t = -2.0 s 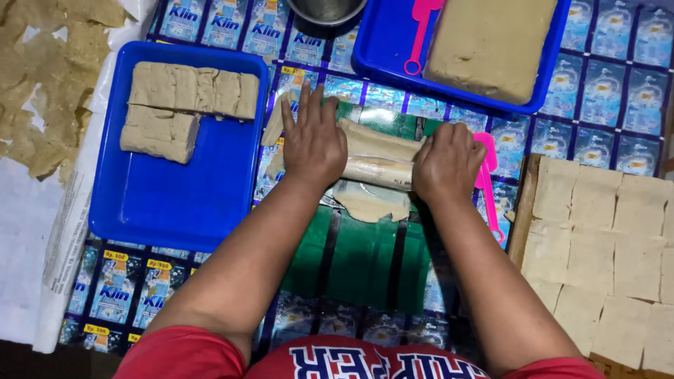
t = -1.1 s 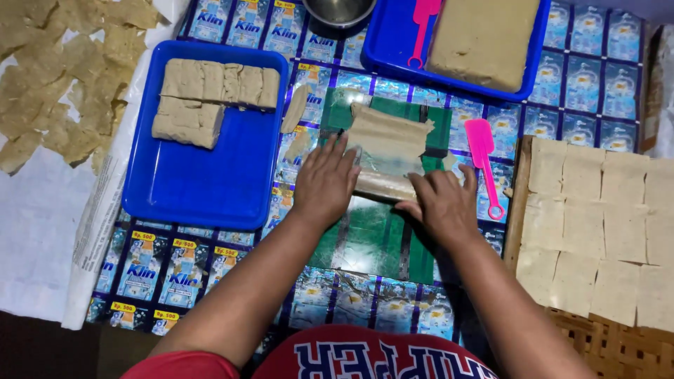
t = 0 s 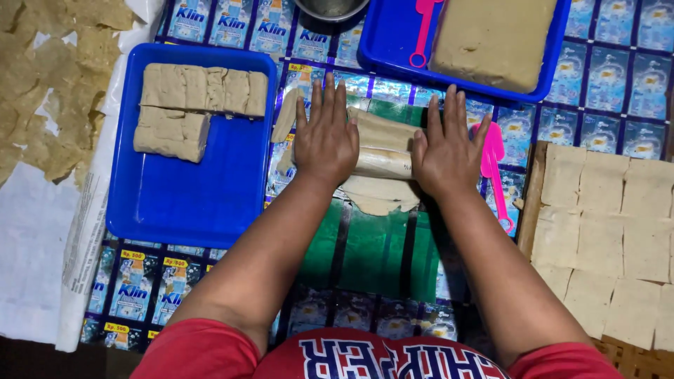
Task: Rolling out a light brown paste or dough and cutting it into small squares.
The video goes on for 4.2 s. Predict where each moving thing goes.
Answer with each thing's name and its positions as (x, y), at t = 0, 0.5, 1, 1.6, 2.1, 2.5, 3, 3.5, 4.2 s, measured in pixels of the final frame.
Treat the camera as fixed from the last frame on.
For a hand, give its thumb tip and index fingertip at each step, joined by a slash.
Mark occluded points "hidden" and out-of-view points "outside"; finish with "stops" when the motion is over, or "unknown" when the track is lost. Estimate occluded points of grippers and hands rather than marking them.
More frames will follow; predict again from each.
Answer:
wooden rolling pin: (383, 163) (380, 191) (390, 141) (386, 183) (392, 133) (390, 165) (401, 229) (314, 157) (307, 171)
pink plastic spatula: (495, 174) (495, 174) (495, 174) (495, 174) (495, 174) (495, 174) (495, 174) (506, 164) (516, 183)
light brown dough sheet: (382, 161) (397, 165) stops
left hand: (353, 119)/(340, 84) (350, 186)/(342, 151) (362, 86)/(354, 50) (358, 175)/(347, 138) (363, 73)/(349, 34) (362, 146)/(355, 113) (366, 241)/(355, 207) (333, 225)/(299, 187) (321, 233)/(307, 203)
right hand: (418, 131)/(433, 97) (404, 201)/(431, 168) (425, 98)/(443, 62) (416, 184)/(447, 152) (428, 80)/(455, 37) (423, 153)/(440, 119) (462, 232)/(458, 220) (505, 170)/(524, 152) (472, 172)/(480, 177)

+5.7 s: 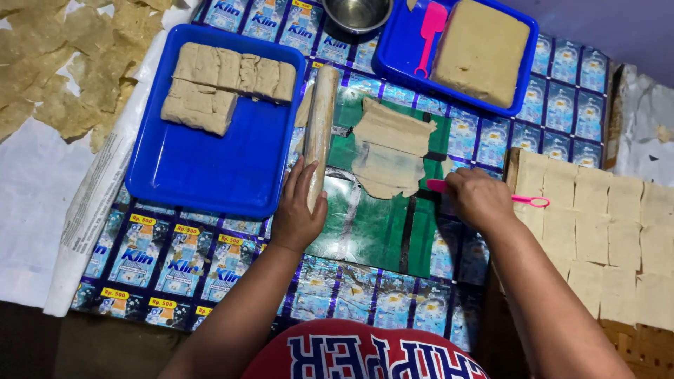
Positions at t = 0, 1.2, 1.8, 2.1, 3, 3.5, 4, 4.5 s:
pink plastic spatula: (484, 195) (411, 181) (419, 228) (416, 221) (381, 210) (368, 209) (370, 204) (425, 227)
right hand: (452, 189)/(454, 190) (381, 171)/(384, 176) (418, 204)/(425, 213) (417, 196)/(425, 202) (380, 185)/(387, 188) (365, 183)/(375, 184) (367, 176)/(378, 177) (430, 217)/(430, 219)

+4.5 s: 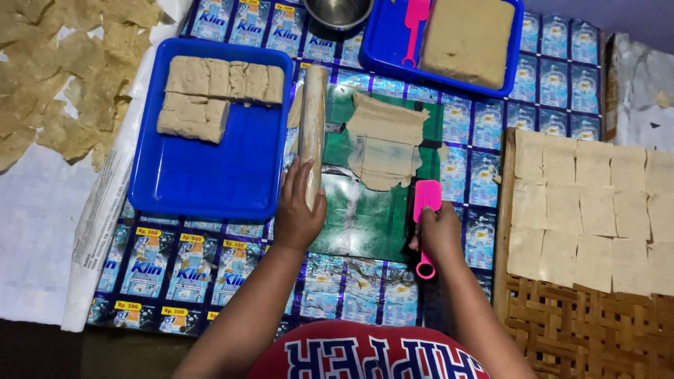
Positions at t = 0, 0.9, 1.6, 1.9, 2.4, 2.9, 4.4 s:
pink plastic spatula: (427, 221) (409, 219) (365, 210) (372, 210) (425, 195) (432, 189) (411, 197)
cut dough square: (386, 157) (386, 157) (386, 157) (386, 157) (386, 157) (386, 157) (366, 154)
small dough scrap: hidden hidden (357, 186) (346, 188) (354, 187) (321, 169) hidden
left hand: (321, 191)/(313, 163) (324, 195)/(316, 167) (323, 200)/(316, 173) (321, 201)/(314, 173) (349, 226)/(364, 209) (355, 200)/(344, 171) (360, 141)/(359, 138)
right hand: (427, 209)/(428, 211) (414, 209)/(413, 212) (365, 218)/(369, 215) (374, 231)/(379, 222) (423, 200)/(426, 205) (430, 190)/(436, 195) (405, 215)/(418, 205)

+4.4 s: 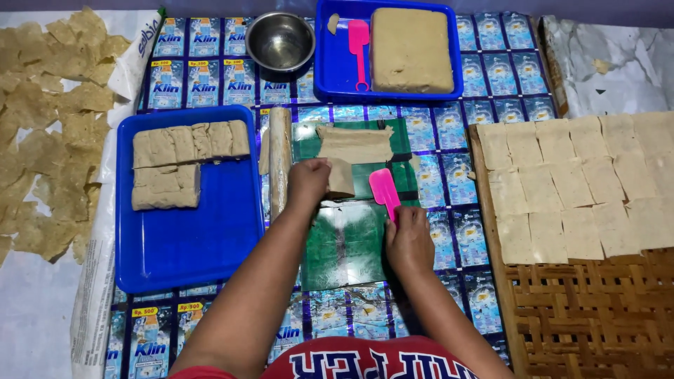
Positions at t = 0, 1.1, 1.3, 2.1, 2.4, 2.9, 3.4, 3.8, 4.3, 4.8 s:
pink plastic spatula: (391, 206) (384, 213) (384, 213) (384, 213) (384, 213) (384, 213) (384, 213) (378, 215) (408, 142) (389, 108)
light brown dough sheet: (355, 144) (355, 144) (355, 144) (355, 144) (355, 144) (355, 144) (355, 144) (355, 144) (342, 133) (337, 133)
cut dough square: (338, 177) (475, 280) (486, 287) (493, 291) (495, 295) (496, 274) stops
left hand: (330, 166)/(328, 164) (473, 263)/(477, 256) (491, 267)/(500, 255) (510, 268)/(510, 258) (503, 271)/(498, 270) (514, 261)/(518, 253) (396, 260)/(394, 257) (331, 256)/(325, 251) (307, 157)/(313, 139) (312, 121)/(316, 107)
right hand: (389, 225)/(399, 213) (526, 302)/(511, 295) (530, 314)/(516, 303) (538, 317)/(525, 303) (558, 324)/(534, 307) (536, 353)/(527, 339) (395, 263)/(399, 252) (388, 234)/(394, 228) (414, 157)/(412, 157) (401, 112)/(397, 111)

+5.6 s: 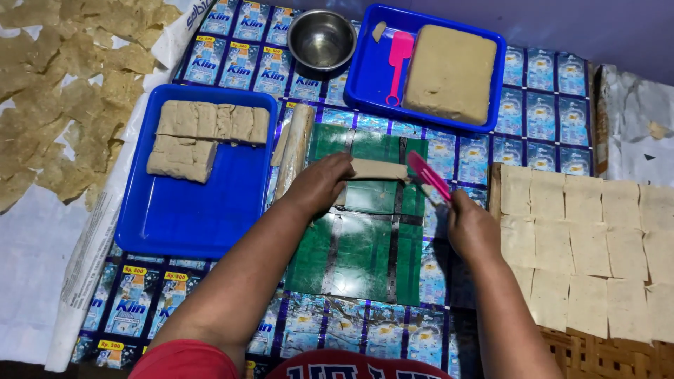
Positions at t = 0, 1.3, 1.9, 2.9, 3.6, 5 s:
wooden rolling pin: (292, 163) (292, 163) (292, 163) (292, 163) (318, 186) (378, 167)
pink plastic spatula: (442, 189) (353, 175) (429, 216) (455, 191) stops
light brown dough sheet: (374, 169) (373, 166) (393, 164) (393, 166) (387, 175) (379, 177)
left hand: (344, 184)/(349, 175) (343, 166)/(343, 156) (383, 169)/(396, 139) (381, 183)/(404, 159) (297, 224)/(283, 182) (345, 136)/(339, 144)
right hand: (453, 211)/(450, 206) (351, 192)/(354, 191) (424, 227)/(414, 239) (416, 196)/(404, 181) (453, 185)/(442, 162) (415, 159)/(417, 166)

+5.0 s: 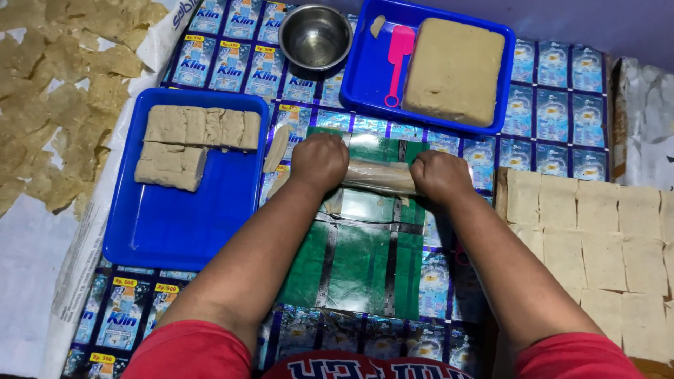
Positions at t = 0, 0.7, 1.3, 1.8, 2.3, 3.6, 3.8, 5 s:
wooden rolling pin: (377, 177) (369, 178) (372, 176) (370, 181) (366, 195) (364, 213) (365, 209) (364, 193)
light brown dough sheet: (379, 183) (373, 189) (371, 188) stops
left hand: (343, 141)/(338, 149) (333, 144)/(327, 152) (338, 139)/(326, 132) (328, 143)/(330, 114) (326, 167)/(329, 139) (327, 194)/(319, 174) (327, 179)/(322, 159) (327, 179)/(325, 155)
right hand: (418, 163)/(420, 170) (412, 166)/(416, 174) (413, 152)/(423, 145) (400, 147)/(406, 114) (399, 171)/(406, 139) (408, 197)/(420, 170) (406, 189)/(415, 157) (405, 184)/(410, 154)

